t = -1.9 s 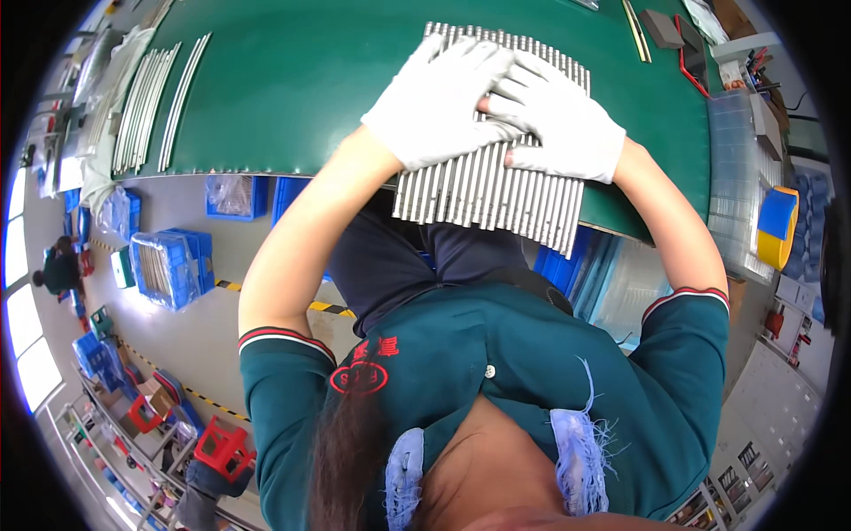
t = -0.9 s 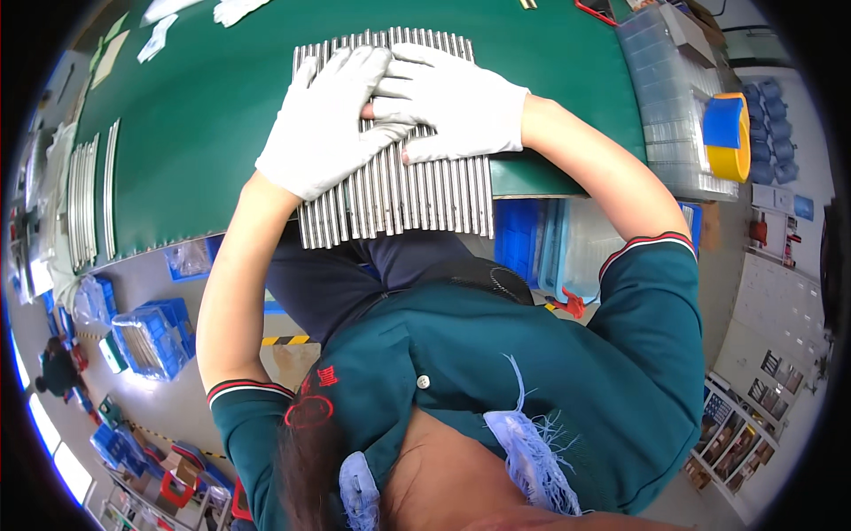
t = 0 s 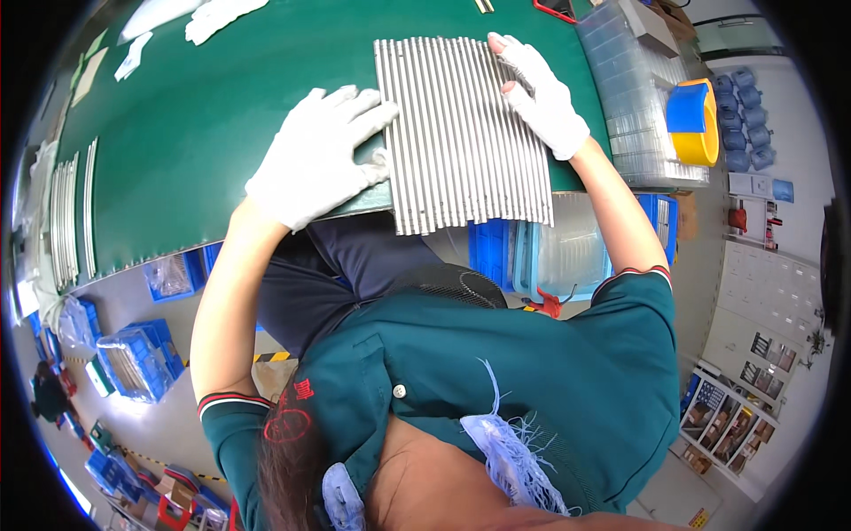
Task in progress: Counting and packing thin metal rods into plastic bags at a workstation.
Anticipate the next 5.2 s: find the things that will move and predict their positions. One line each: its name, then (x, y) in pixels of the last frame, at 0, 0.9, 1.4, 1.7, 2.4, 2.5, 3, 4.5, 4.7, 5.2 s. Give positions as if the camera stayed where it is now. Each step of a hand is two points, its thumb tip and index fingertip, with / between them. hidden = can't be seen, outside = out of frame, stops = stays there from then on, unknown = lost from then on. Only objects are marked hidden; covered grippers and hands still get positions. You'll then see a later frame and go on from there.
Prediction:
batch of thin metal rods: (463, 133) (473, 109) stops
batch of thin metal rods: (66, 219) (62, 233) (64, 225) (73, 225) (112, 221) (120, 223) (146, 196) (203, 212) stops
left hand: (376, 159)/(388, 105) (86, 181)/(68, 181) (78, 182)/(70, 214) (121, 170)/(85, 188) (197, 138)/(151, 125) (140, 145)/(105, 147) (141, 156)/(114, 160) (286, 268)/(240, 209) (288, 276)/(246, 206) (329, 263)/(296, 194)
right hand: (501, 84)/(493, 43) (235, 185)/(200, 149) (195, 166)/(174, 130) (188, 160)/(171, 125) (233, 160)/(209, 113) (230, 164)/(205, 118) (225, 173)/(196, 131) (214, 3)/(194, 37) (182, 35)/(173, 79) (234, 1)/(212, 54)

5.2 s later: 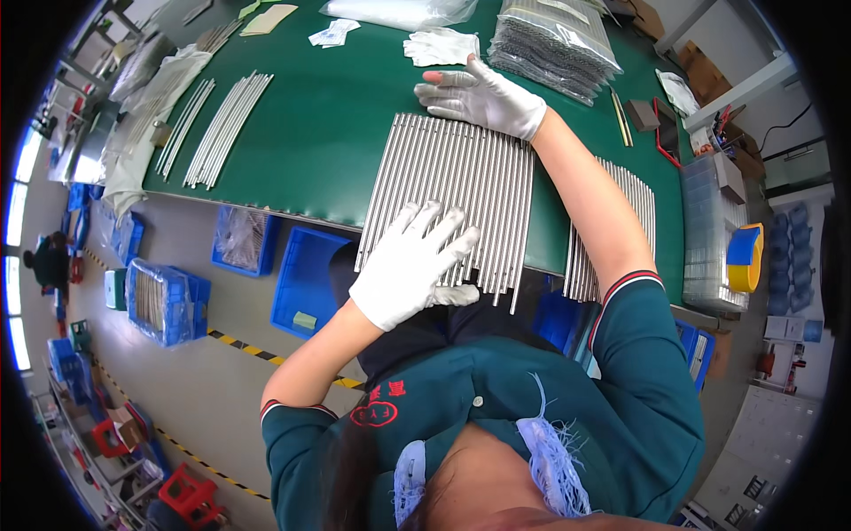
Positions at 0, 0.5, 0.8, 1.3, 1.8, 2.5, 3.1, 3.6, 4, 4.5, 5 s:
batch of thin metal rods: (449, 202) (449, 203) (460, 210) (465, 214) (452, 216) (458, 212) (463, 205) (524, 249) (449, 97) (463, 144) (452, 147)
left hand: (471, 296)/(472, 230) (524, 314)/(535, 252) (463, 213)/(465, 153) (463, 190)/(459, 137) (434, 184)/(430, 131) (433, 176)/(432, 139) (414, 226)/(444, 204) (534, 258)/(566, 225) (501, 102)/(480, 67) (505, 151)/(483, 89) (499, 148)/(476, 91)
right hand: (476, 51)/(427, 79) (516, 74)/(470, 90) (451, 187)/(435, 135) (478, 227)/(457, 170) (448, 219)/(427, 164) (471, 220)/(451, 166) (532, 239)/(504, 195) (531, 275)/(488, 152) (427, 186)/(426, 132) (480, 178)/(476, 129) (594, 62)/(605, 68)

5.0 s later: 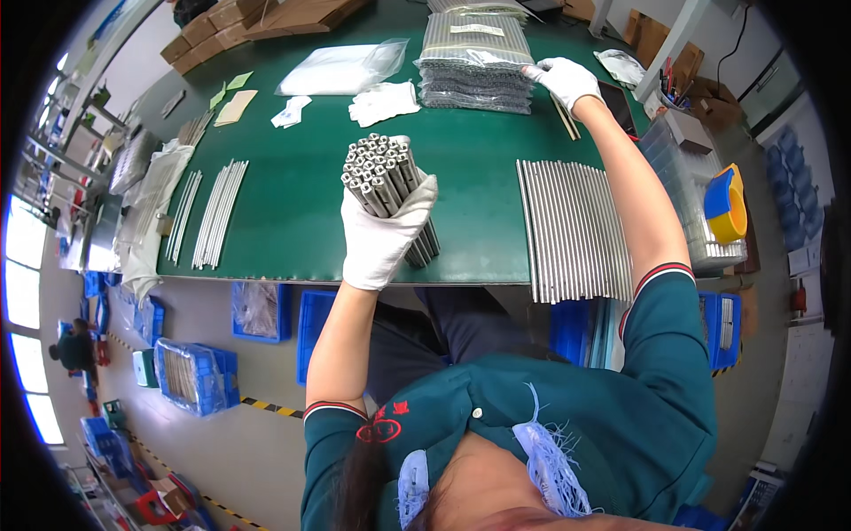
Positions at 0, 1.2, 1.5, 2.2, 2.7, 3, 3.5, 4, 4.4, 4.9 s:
batch of thin metal rods: (390, 196) (394, 186) (398, 180) (400, 229) (381, 231) (393, 229) (414, 235) (411, 236) (407, 238) (406, 241)
left hand: (429, 186)/(397, 143) (437, 186)/(413, 168) (425, 160)/(401, 145) (410, 207)/(380, 171) (298, 215)/(284, 198) (321, 208)/(305, 200) (380, 215)/(355, 204) (409, 329)/(382, 268) (441, 327)/(421, 260) (490, 312)/(488, 253)
right hand: (520, 70)/(536, 71) (417, 275)/(395, 229) (389, 238)/(390, 230) (426, 237)/(422, 204) (416, 264)/(388, 229) (465, 266)/(436, 223) (447, 279)/(420, 235) (359, 106)/(336, 141) (405, 101)/(372, 137) (424, 109)/(401, 130)

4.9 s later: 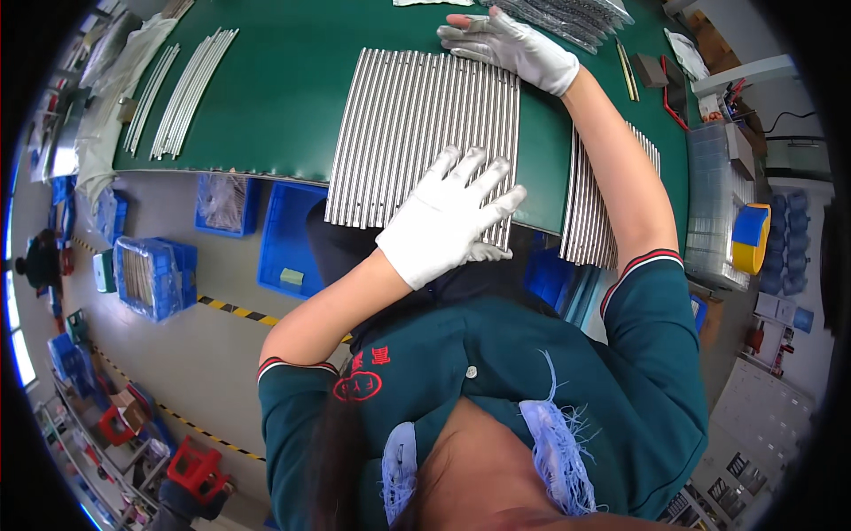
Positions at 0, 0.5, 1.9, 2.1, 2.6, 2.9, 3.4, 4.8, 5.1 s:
batch of thin metal rods: (605, 196) (605, 196) (605, 196) (605, 196) (605, 196) (605, 196) (605, 196) (624, 202) (612, 184)
batch of thin metal rods: (425, 146) (429, 150) (451, 154) (443, 154) (450, 151) (453, 152) (458, 151) (456, 130) (458, 129)
left hand: (504, 252)/(521, 187) (399, 123)/(396, 68) (451, 137)/(450, 81) (439, 136)/(438, 78) (435, 132)/(441, 79) (439, 134)/(443, 84) (450, 134)/(454, 84) (409, 200)/(380, 144) (419, 196)/(392, 139)
right hand: (490, 3)/(447, 18) (410, 159)/(385, 103) (475, 166)/(445, 115) (463, 164)/(434, 114) (459, 162)/(431, 111) (462, 166)/(432, 113) (468, 162)/(444, 113) (535, 212)/(547, 157) (540, 183)/(557, 136)

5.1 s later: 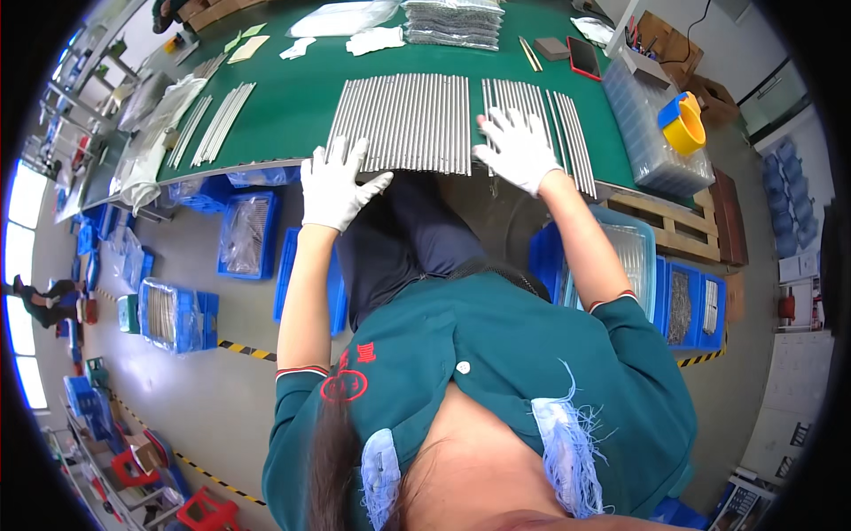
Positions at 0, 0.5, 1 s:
batch of thin metal rods: (535, 134) (512, 134) (499, 130)
right hand: (476, 152)/(482, 118) (535, 145)/(538, 119) (442, 199)/(433, 153)

